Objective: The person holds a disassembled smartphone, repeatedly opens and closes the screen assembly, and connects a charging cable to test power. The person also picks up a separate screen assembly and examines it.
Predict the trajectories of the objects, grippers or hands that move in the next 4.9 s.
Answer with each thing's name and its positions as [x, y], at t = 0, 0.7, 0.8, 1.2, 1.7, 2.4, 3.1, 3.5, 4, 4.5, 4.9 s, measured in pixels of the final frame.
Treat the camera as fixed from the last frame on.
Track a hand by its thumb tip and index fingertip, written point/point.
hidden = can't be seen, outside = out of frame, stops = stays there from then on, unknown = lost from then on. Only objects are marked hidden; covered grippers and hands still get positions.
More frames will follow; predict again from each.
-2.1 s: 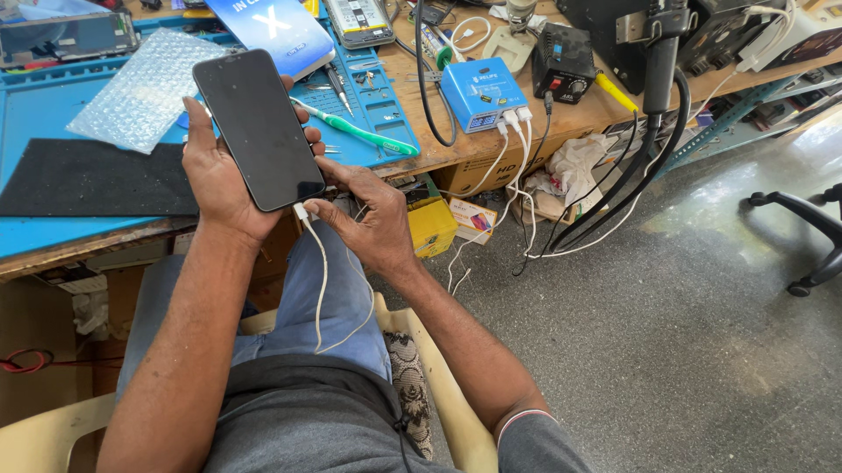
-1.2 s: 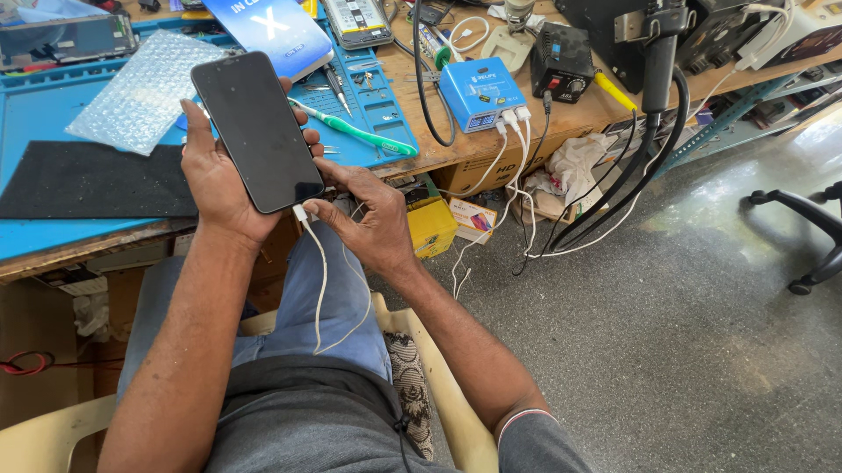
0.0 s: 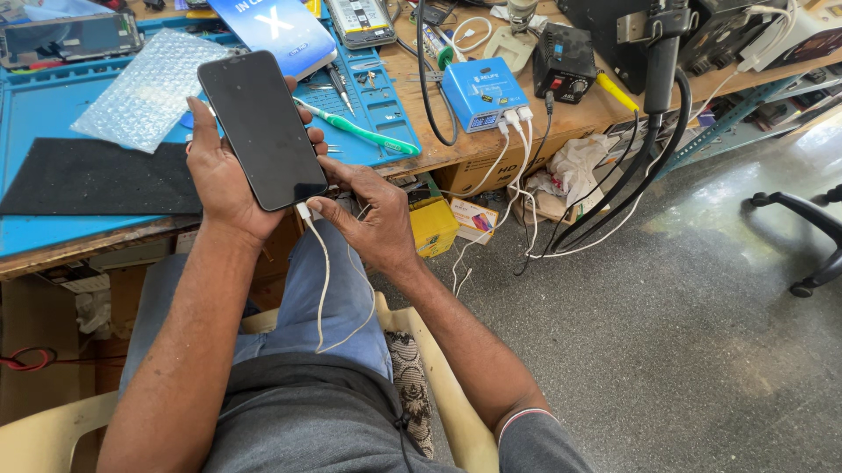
black smartphone: [262, 130] [235, 129] [218, 120] [172, 109] [463, 85] [494, 52] [482, 54] [458, 81] outside outside outside
white charging cable: [320, 351] [327, 345] [345, 340] [308, 343] [399, 367] [402, 295] [400, 300] [356, 334] [91, 262] [73, 138] [30, 135]
left hand: [184, 103]/[281, 87] [142, 108]/[245, 82] [119, 111]/[226, 74] [58, 82]/[189, 64] [413, 12]/[498, 46] outside/[519, 35] outside/[518, 29] [450, 11]/[504, 62] outside outside outside
right hand: [309, 205]/[318, 155] [308, 197]/[316, 163] [311, 192]/[312, 176] [489, 136]/[494, 129] [498, 139]/[515, 128] [515, 114]/[512, 111] [512, 150]/[511, 135] [561, 153]/[559, 139] outside outside outside

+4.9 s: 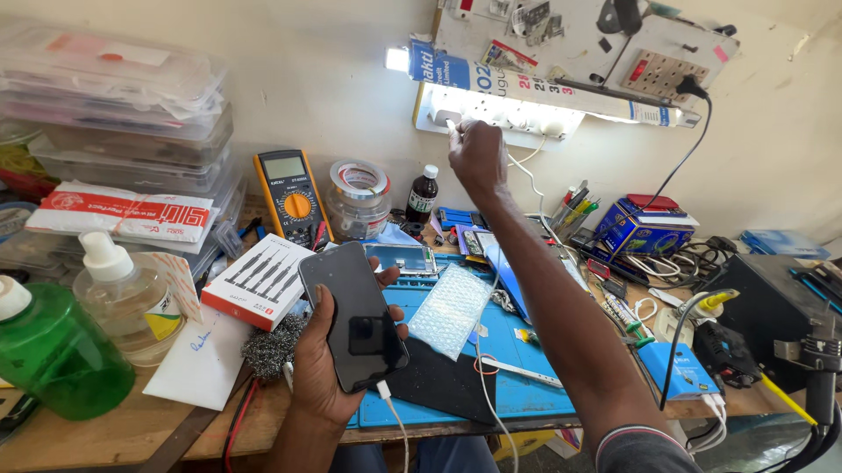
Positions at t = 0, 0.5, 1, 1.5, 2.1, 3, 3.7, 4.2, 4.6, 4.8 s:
black smartphone: [354, 315] [367, 299] [405, 311] [430, 251] [466, 238] [469, 238] [462, 236] stops
white charging cable: [489, 401] [486, 391] [498, 386] [485, 355] [547, 422] [545, 379] [548, 374] [543, 385] stops
left hand: [317, 286]/[368, 260] [335, 270]/[382, 252] [376, 280]/[415, 264] [406, 216]/[445, 215] [432, 215]/[478, 210] [443, 229]/[477, 228] [434, 221]/[467, 219] [458, 239]/[455, 230] [459, 228]/[453, 224] [458, 228]/[452, 225]
right hand: [448, 130]/[451, 140] [447, 127]/[452, 121] [483, 149]/[481, 137] [475, 140]/[470, 134] [521, 231]/[519, 217] [473, 276]/[487, 229] [491, 262]/[485, 234] stops

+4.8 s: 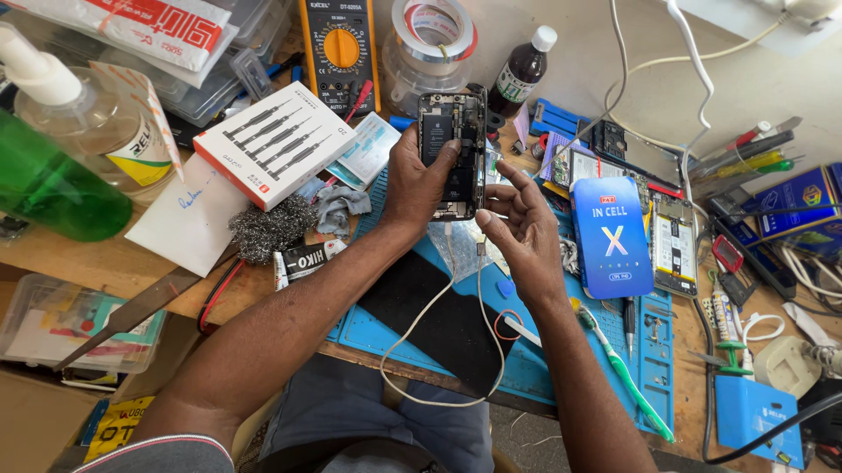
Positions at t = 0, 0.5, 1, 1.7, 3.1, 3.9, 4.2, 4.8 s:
black smartphone: [451, 155] [449, 156] [449, 156] [443, 162] [453, 163] [460, 168] [460, 168] [456, 174]
left hand: [458, 142]/[454, 133] [457, 133]/[459, 132] [458, 127]/[457, 124] [453, 121]/[454, 117] [405, 107]/[460, 91] [417, 125]/[451, 95] [419, 127]/[453, 97] [412, 116]/[465, 107]
right hand: [477, 215]/[502, 165] [472, 220]/[499, 166] [469, 222]/[500, 165] [461, 228]/[496, 169] [485, 219]/[506, 165] [453, 227]/[499, 168] [450, 228]/[492, 168] [483, 225]/[482, 188]

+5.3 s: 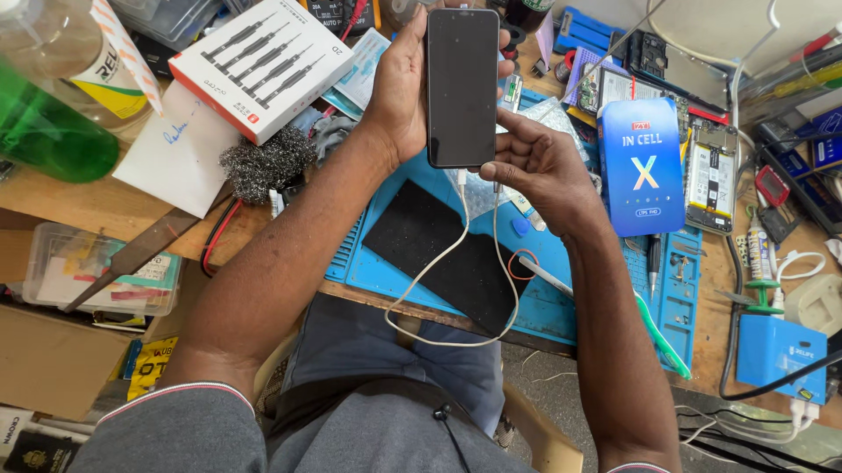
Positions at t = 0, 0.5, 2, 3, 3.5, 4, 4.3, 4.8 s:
black smartphone: [463, 89] [452, 87] [411, 58] [398, 47] [413, 85] [410, 87] [405, 80] [376, 51]
white charging cable: [489, 342] [491, 340] [490, 328] [473, 324] [454, 326] [456, 329] [458, 328] [465, 319]
blue IN CELL X box: [642, 168] [642, 168] [642, 168] [642, 168] [642, 168] [606, 163] [648, 107] [597, 92]
left hand: [417, 12]/[486, 18] [411, 9]/[477, 26] outside outside outside outside outside outside
right hand: [482, 171]/[486, 108] [523, 154]/[523, 123] [451, 176]/[452, 168] [559, 118]/[566, 99] [615, 96]/[631, 73] [571, 208]/[658, 152] [606, 161]/[688, 109] [537, 128]/[568, 97]

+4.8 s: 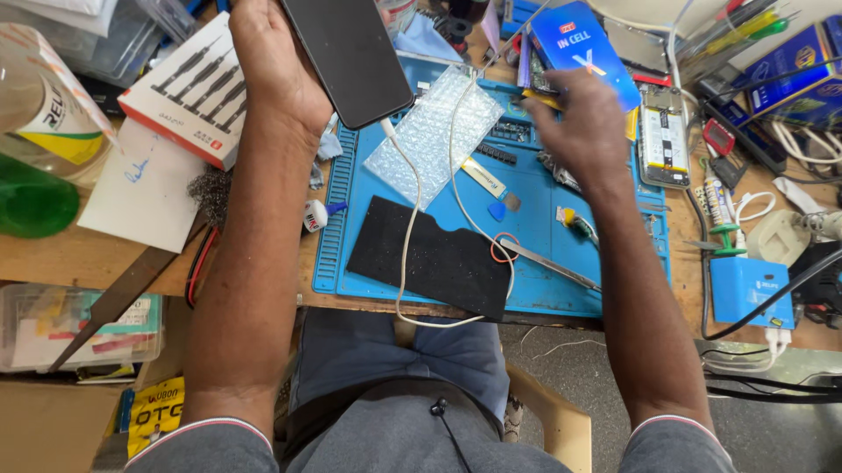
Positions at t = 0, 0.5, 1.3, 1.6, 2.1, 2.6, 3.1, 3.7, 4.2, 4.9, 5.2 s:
black smartphone: [349, 53] [346, 49] [312, 34] [322, 39] [410, 172] [422, 199] stops
bubble wrap sleeve: [433, 138] [478, 129] [487, 160] [487, 160] [487, 160] [487, 160] [487, 160] [487, 160] [487, 160] hidden hidden
spare phone screen assembly: [432, 72] [432, 72] [404, 84] [427, 79] [518, 66] [533, 143] [492, 89] [472, 91] [469, 87] [470, 76] [472, 75]
left hand: outside outside outside outside [357, 98]/[401, 96] [430, 137]/[429, 137] [443, 105]/[437, 107] [454, 95]/[457, 99] [444, 89]/[454, 93] [440, 82]/[452, 78] [453, 106]/[449, 72]
right hand: [524, 111]/[551, 75] [532, 134]/[546, 100] [439, 106]/[426, 51] [445, 82]/[432, 46] [550, 40]/[531, 44] [543, 162]/[540, 127] [499, 125]/[499, 79] [487, 112]/[478, 93] [493, 106]/[475, 89] [487, 122]/[479, 76] [479, 128]/[479, 74]

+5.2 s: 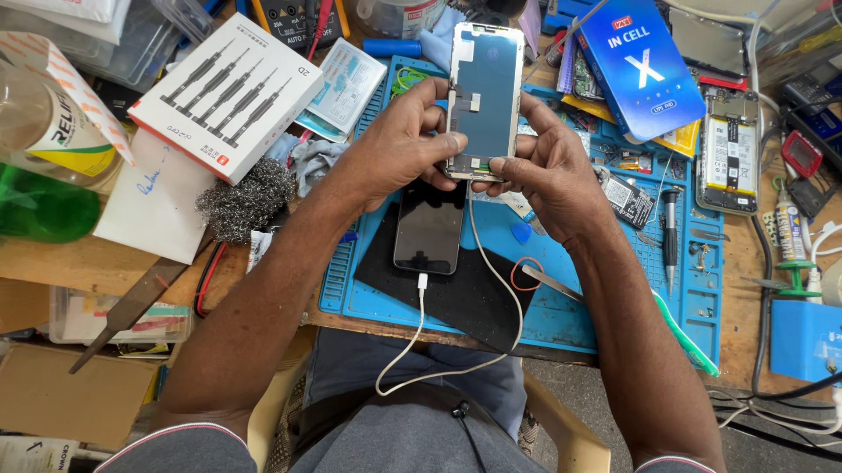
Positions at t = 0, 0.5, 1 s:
left hand: [461, 137]/[461, 91] [467, 145]/[473, 91] [458, 155]/[465, 97]

